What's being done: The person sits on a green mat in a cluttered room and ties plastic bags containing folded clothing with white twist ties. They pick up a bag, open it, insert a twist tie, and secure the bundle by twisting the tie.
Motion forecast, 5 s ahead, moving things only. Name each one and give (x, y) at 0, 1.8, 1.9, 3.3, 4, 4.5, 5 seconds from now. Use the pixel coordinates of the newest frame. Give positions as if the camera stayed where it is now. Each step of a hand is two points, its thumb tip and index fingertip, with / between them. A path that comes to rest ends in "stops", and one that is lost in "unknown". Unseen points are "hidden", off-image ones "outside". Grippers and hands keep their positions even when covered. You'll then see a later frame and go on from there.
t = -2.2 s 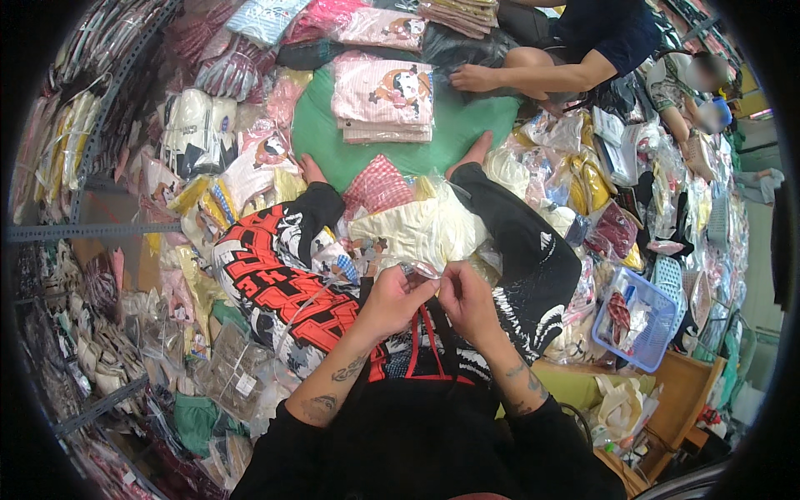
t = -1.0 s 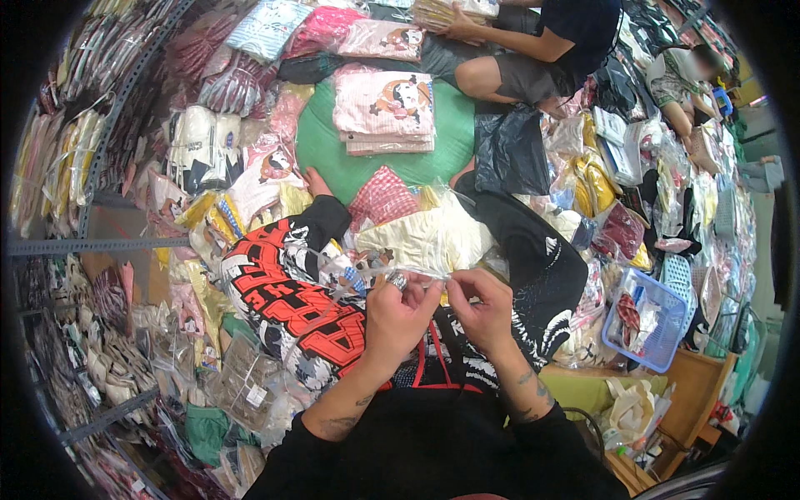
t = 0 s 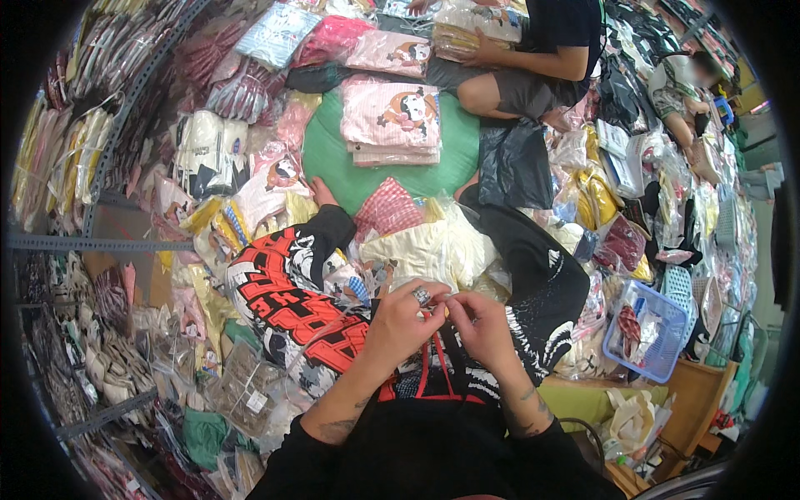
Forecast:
white plastic tie string: (442, 297) (326, 322) (327, 321) (447, 296) (440, 306) (435, 302) (431, 300)
left hand: (442, 306)/(444, 291) (418, 252)/(416, 249) (422, 260)/(420, 256) (441, 287)/(441, 279) (436, 296)/(434, 290) (429, 288)/(430, 282) (422, 289)/(429, 283)
right hand: (451, 306)/(451, 301) (430, 253)/(433, 253) (435, 259)/(439, 259) (450, 284)/(442, 285) (445, 297)/(444, 300) (448, 291)/(441, 298) (454, 301)/(461, 288)

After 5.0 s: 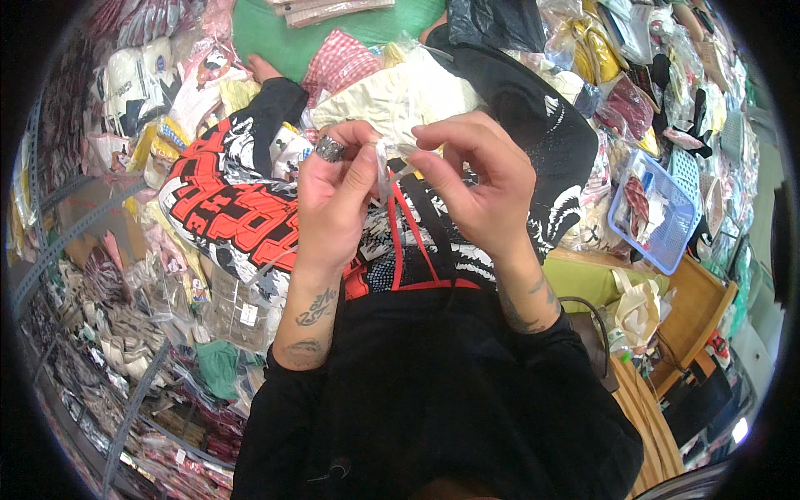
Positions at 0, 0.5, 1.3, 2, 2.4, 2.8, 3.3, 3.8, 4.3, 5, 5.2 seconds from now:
white plastic tie string: (381, 162) (397, 169) (409, 156) (401, 164) (390, 175) (391, 166) (392, 153) (394, 162) (394, 161) (401, 166) (399, 160)
left hand: (364, 149)/(376, 137) (393, 157)/(389, 151) (397, 168)/(399, 159) (389, 166)/(384, 158) (381, 173)/(380, 166) (379, 159)/(375, 155) (377, 146)/(372, 139) (389, 167)/(379, 148) (381, 164)/(360, 133) (392, 165)/(370, 132) (394, 172)/(387, 140)
right hand: (415, 160)/(423, 140) (410, 160)/(414, 147) (414, 167)/(409, 147) (410, 170)/(411, 159) (408, 185)/(403, 172) (406, 172)/(409, 165) (413, 152)/(413, 147) (407, 168)/(409, 158) (407, 166)/(407, 149) (414, 174)/(420, 160) (414, 173)/(416, 153)

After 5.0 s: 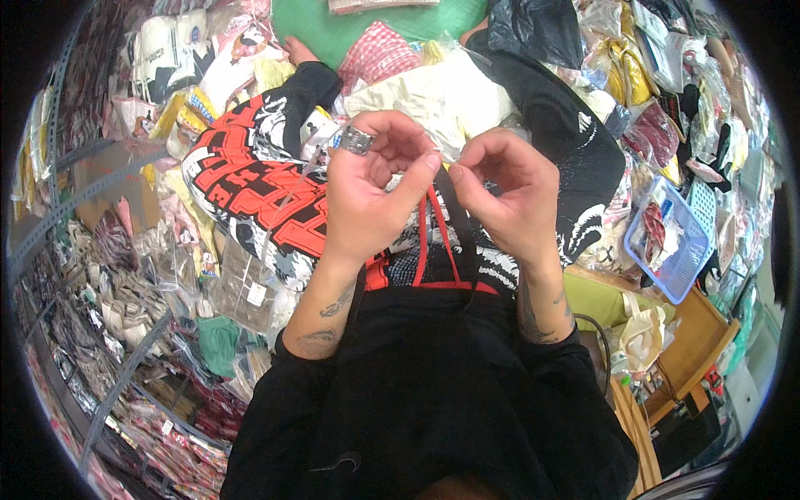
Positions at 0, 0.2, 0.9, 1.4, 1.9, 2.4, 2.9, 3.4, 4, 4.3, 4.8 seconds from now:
white plastic tie string: (444, 162) (442, 156) (436, 155) (435, 160) (430, 146) (423, 152) (407, 135) (428, 185) (428, 176) (430, 175) (431, 193)
left hand: (435, 160)/(417, 124) (435, 168)/(434, 135) (419, 159)/(421, 148) (415, 148)/(408, 147) (434, 155)/(430, 153) (403, 139)/(406, 144) (384, 147)/(373, 150) (410, 193)/(411, 171) (417, 185)/(412, 176) (423, 182)/(419, 165) (420, 194)/(421, 178)
right hand: (455, 172)/(462, 159) (455, 171)/(459, 152) (450, 167)/(452, 157) (458, 167)/(458, 159) (449, 166)/(449, 152) (452, 159)/(449, 153) (452, 169)/(451, 157) (436, 200)/(439, 169) (441, 189)/(449, 162) (439, 186)/(442, 173) (441, 192)/(442, 188)

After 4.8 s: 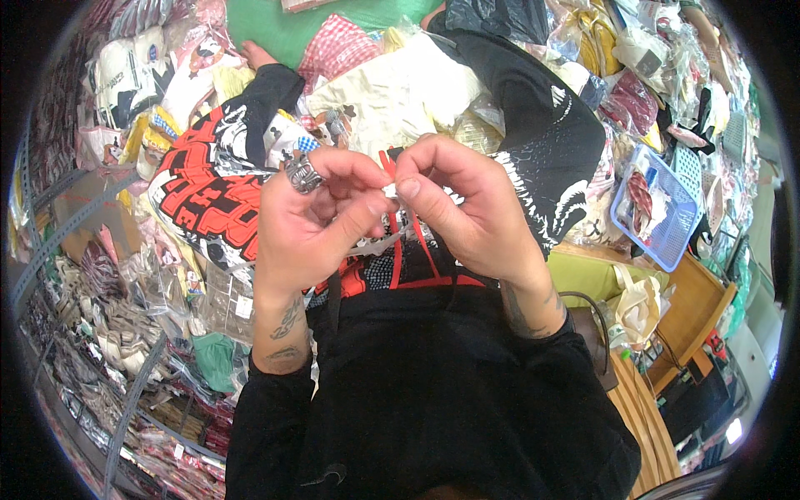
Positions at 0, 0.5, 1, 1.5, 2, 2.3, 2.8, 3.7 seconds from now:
white plastic tie string: (390, 191) (389, 190) (395, 196) (398, 177) (392, 196) (409, 176) (402, 171) (395, 207)
left hand: (379, 195)/(378, 177) (387, 192)/(382, 175) (387, 193)/(384, 172) (396, 182)/(381, 163) (384, 199)/(374, 193) (387, 161)/(385, 153) (395, 165)/(393, 152) (387, 199)/(376, 193)
right hand: (400, 189)/(403, 184) (402, 191)/(410, 178) (403, 186)/(416, 173) (408, 172)/(417, 160) (417, 189)/(414, 173) (440, 151)/(444, 143) (412, 165)/(414, 148) (398, 196)/(396, 191)

